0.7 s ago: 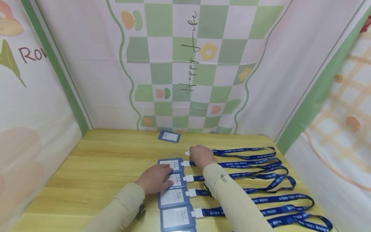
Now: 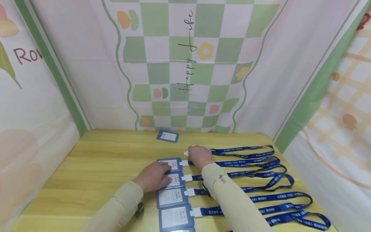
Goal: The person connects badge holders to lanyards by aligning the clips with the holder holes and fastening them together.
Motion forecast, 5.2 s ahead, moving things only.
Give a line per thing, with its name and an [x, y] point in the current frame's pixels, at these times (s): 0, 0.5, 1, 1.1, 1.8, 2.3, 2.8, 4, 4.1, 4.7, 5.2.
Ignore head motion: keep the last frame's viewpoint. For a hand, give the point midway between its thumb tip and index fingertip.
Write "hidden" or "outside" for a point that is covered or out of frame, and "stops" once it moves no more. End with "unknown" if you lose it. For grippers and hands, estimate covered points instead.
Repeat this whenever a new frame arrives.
left hand: [179, 173] [179, 164] [177, 160] [176, 159] [179, 157] [181, 156] [182, 157] [183, 147] [183, 147] [181, 149] [180, 152]

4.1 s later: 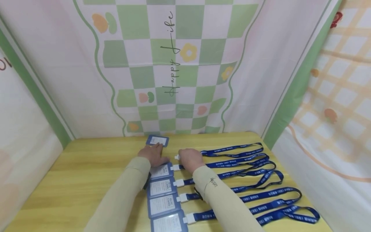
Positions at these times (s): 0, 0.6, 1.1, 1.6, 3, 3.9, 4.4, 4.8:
blue badge holder: [158, 141] [155, 144] [154, 145] [153, 147] [151, 151] stops
left hand: [174, 151] [171, 153] [170, 156] [168, 159] [166, 157] [166, 159] [165, 160] [161, 159]

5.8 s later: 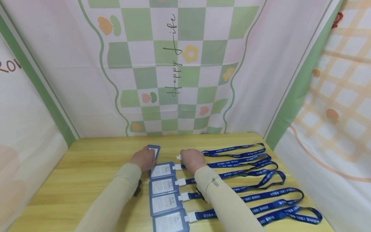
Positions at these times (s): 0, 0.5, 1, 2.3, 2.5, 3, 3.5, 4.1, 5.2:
blue badge holder: [152, 153] [153, 153] [154, 153] [157, 153] [157, 153] [159, 154] [160, 156] stops
left hand: [161, 159] [162, 161] [161, 161] [166, 161] [167, 161] [169, 160] [171, 160] [172, 162] [174, 163]

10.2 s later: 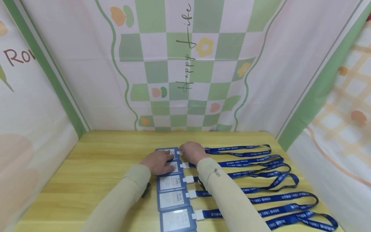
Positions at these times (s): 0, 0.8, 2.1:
right hand: [189, 152] [198, 153] unknown

